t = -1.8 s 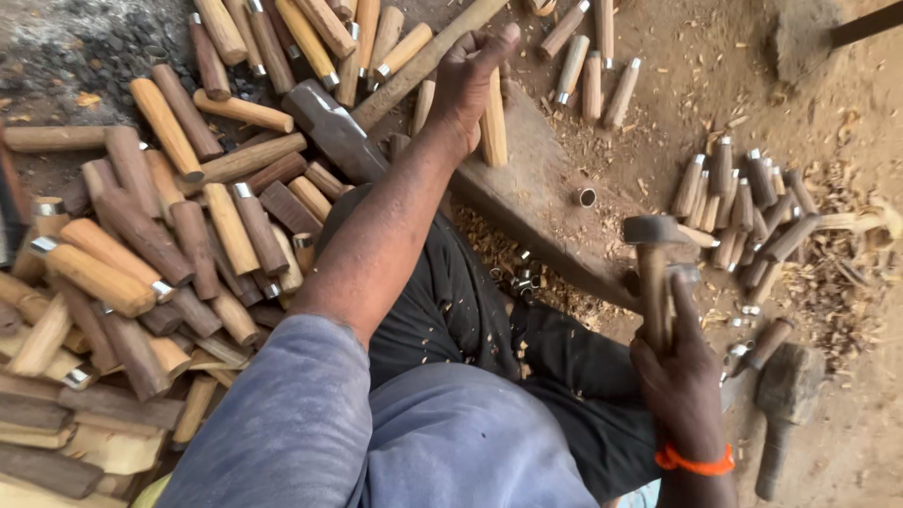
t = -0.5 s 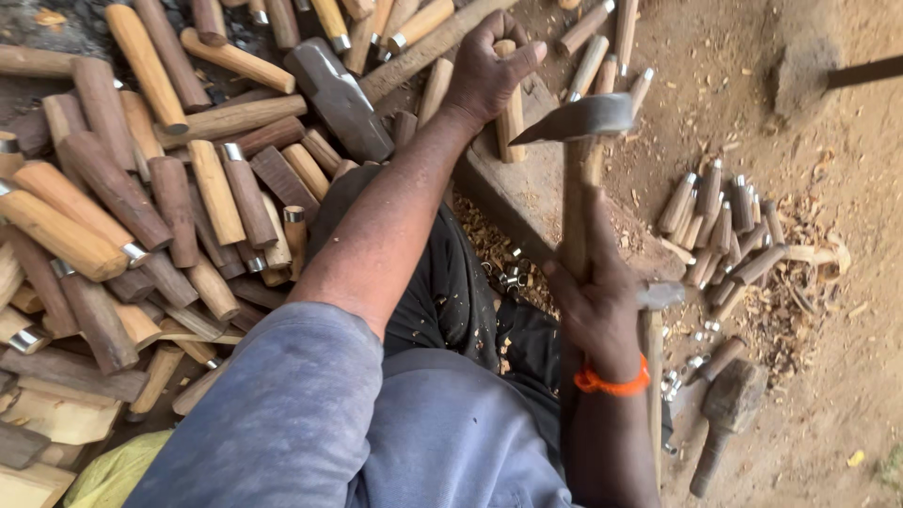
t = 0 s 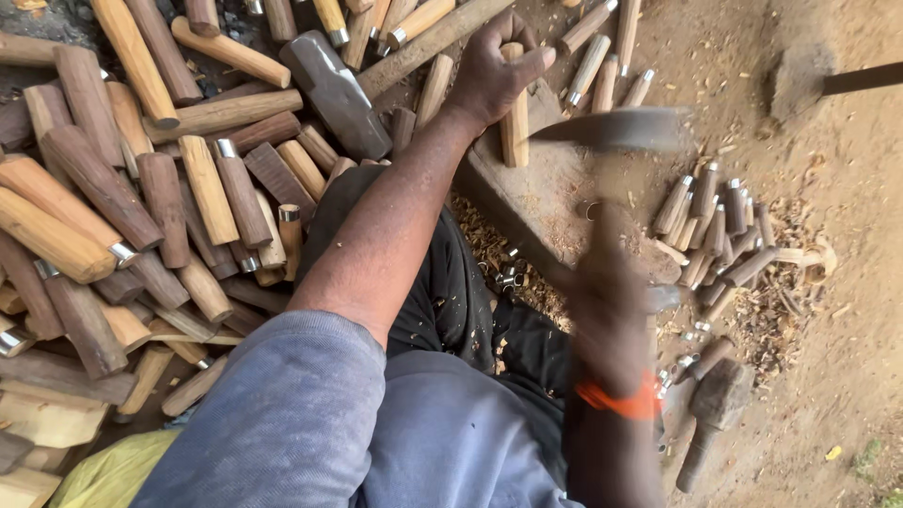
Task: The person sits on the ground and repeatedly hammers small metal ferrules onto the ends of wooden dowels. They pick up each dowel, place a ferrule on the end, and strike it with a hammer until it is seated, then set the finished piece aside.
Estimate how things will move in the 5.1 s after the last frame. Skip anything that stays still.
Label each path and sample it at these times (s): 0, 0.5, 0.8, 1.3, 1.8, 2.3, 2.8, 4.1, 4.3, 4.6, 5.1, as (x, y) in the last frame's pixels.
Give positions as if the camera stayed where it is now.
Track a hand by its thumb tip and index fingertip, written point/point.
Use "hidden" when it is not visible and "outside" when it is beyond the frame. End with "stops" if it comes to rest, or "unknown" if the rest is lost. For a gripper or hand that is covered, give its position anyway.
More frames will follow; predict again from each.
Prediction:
adze with steel head and wooden handle: (610, 219) (694, 235) (582, 214) (574, 218) (811, 307) (743, 258) (591, 207) (582, 213) (630, 229) (720, 268) (741, 259)
left hand: (546, 57)/(523, 54) (542, 9)/(531, 21) (556, 18)/(534, 34) (559, 23)/(535, 33) (566, 32)/(546, 38) (570, 38)/(548, 35) (567, 4)/(551, 14) (568, 7)/(544, 15) (578, 23)/(559, 10) (578, 34)/(559, 23) (569, 26)/(555, 22)
right hand: (568, 279)/(623, 217) (604, 298)/(663, 254) (590, 290)/(628, 237) (566, 283)/(615, 215) (629, 318)/(680, 267) (631, 303)/(740, 245) (569, 291)/(623, 218) (557, 276)/(607, 211) (579, 290)/(642, 218) (577, 299)/(639, 225) (592, 290)/(663, 223)

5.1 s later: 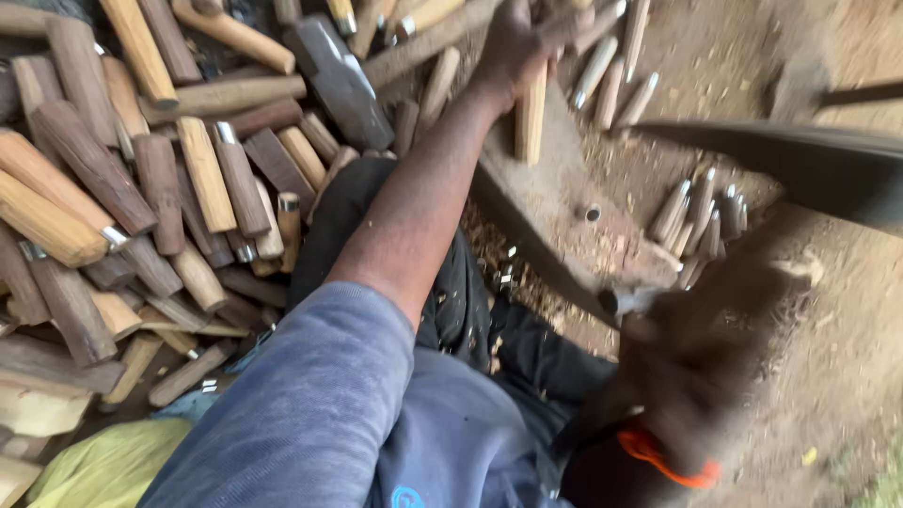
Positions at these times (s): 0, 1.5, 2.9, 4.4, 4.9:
adze with steel head and wooden handle: (741, 275) (826, 342) (597, 231) (811, 357) (772, 326)
light wooden dowel: (532, 106) (525, 112) (557, 125) stops
left hand: (579, 29)/(563, 24) (566, 29)/(557, 30) (604, 92)/(587, 99) (592, 93)/(586, 102) (591, 91)/(581, 100)
right hand: (591, 298)/(666, 234) (643, 342)/(692, 293) (578, 291)/(654, 229) (664, 349)/(780, 314) (622, 323)/(675, 299)

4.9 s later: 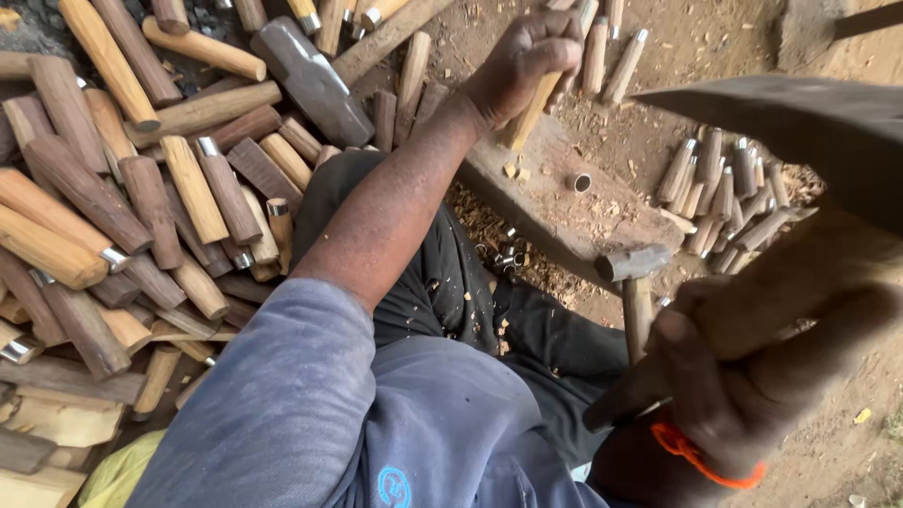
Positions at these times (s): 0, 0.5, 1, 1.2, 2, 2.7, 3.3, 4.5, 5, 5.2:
adze with steel head and wooden handle: (783, 282) (586, 224) (662, 237) (679, 221) (615, 225) (821, 311) (707, 252) (571, 210) (777, 284) (712, 254)
left hand: (573, 52)/(566, 63) (585, 42)/(586, 58) (581, 67)/(573, 75) (576, 59)/(572, 65) (585, 47)/(581, 55) (582, 62)/(570, 74) (586, 70)/(573, 76) (595, 72)/(579, 61) (573, 68)/(568, 76) (575, 66)/(567, 77)
right hand: (625, 293)/(673, 263) (570, 275)/(627, 204) (595, 285)/(660, 213) (610, 297)/(684, 224) (590, 283)/(640, 226) (714, 432)/(714, 465) (623, 292)/(711, 224) (561, 274)/(600, 194) (660, 316)/(724, 289) (619, 290)/(698, 213)

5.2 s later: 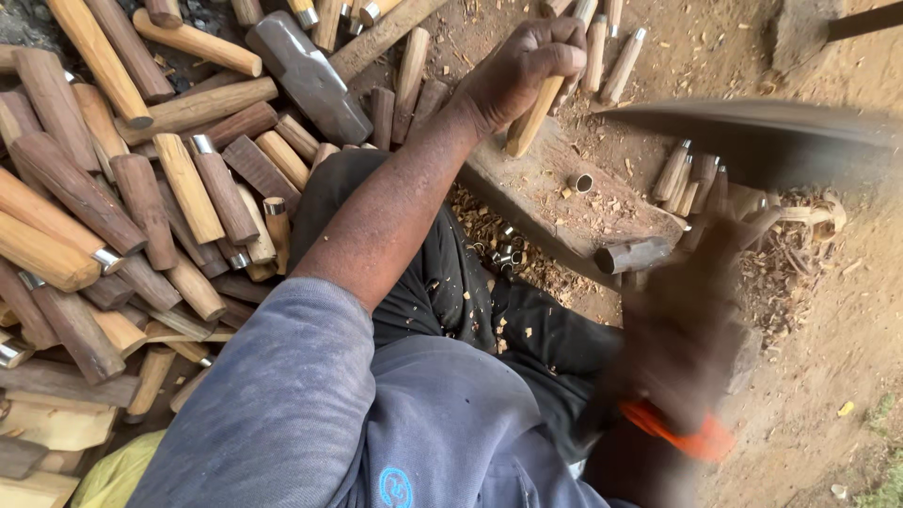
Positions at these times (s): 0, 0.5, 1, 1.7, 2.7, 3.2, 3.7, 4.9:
adze with steel head and wooden handle: (713, 254) (823, 354) (708, 259) (568, 215) (619, 297) (625, 289) (629, 286) (654, 258)
light wooden dowel: (542, 99) (529, 108) (533, 108) (542, 110) (648, 155) (650, 160) (634, 161) (559, 106)
left hand: (575, 64)/(567, 74) (565, 54)/(563, 81) (565, 51)/(562, 75) (582, 65)/(572, 72) (639, 199)/(686, 137) (646, 203)/(693, 152) (612, 180)/(644, 150) (608, 72)/(600, 82)
right hand: (619, 291)/(699, 213) (723, 331)/(739, 324) (622, 295)/(737, 234) (551, 275)/(596, 198) (585, 317)/(656, 273) (593, 312)/(665, 269) (592, 309)/(663, 263) (617, 306)/(696, 244)

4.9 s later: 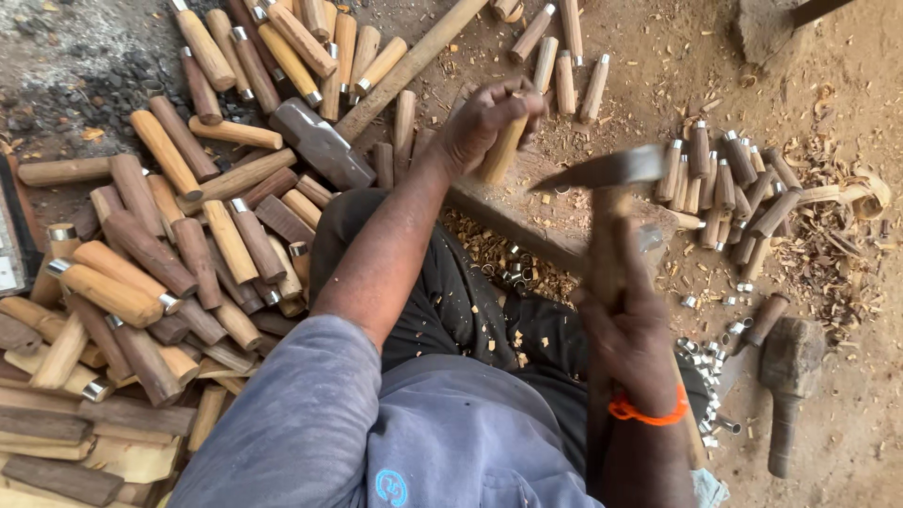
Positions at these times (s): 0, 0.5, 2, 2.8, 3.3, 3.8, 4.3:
adze with steel head and wooden handle: (608, 254) (596, 217) (652, 238) (676, 247) (609, 228) (611, 227) (599, 225)
light wooden dowel: (506, 140) (516, 153) (515, 165) stops
left hand: (536, 104)/(539, 113) (543, 105)/(541, 121) (541, 124)/(544, 139) (547, 108)/(549, 131) (544, 116)/(547, 135) (546, 114)/(549, 139) (543, 108)/(544, 134)
right hand: (590, 306)/(635, 233) (584, 270)/(634, 190) (593, 279)/(673, 205) (616, 281)/(722, 212) (573, 271)/(643, 192) (587, 276)/(657, 197) (576, 265)/(641, 188)

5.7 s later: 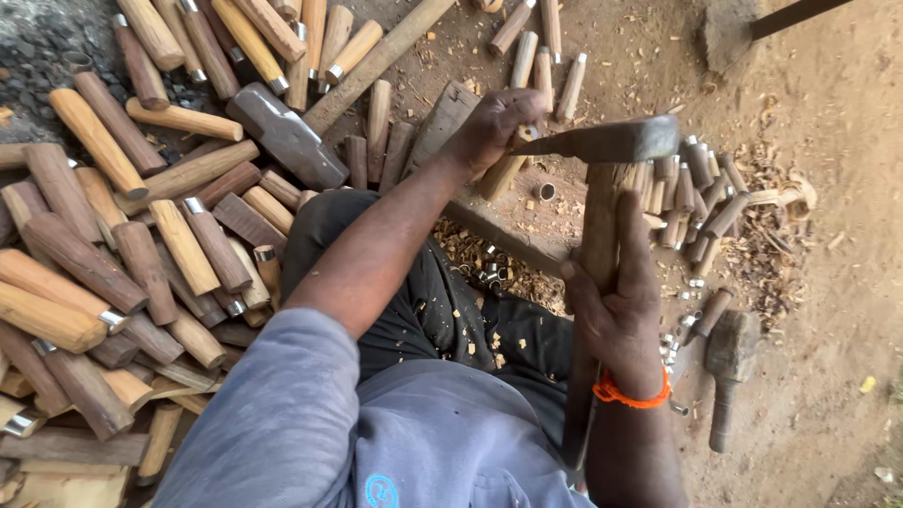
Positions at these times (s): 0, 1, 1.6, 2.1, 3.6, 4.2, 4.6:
adze with steel head and wooden handle: (601, 233) (603, 233) (663, 253) (627, 231) (607, 227) (629, 237) (603, 229)
right hand: (575, 275)/(642, 201) (575, 278)/(644, 205) (608, 297)/(696, 223) (590, 288)/(668, 211) (575, 271)/(648, 201) (587, 280)/(665, 211) (567, 273)/(636, 199)

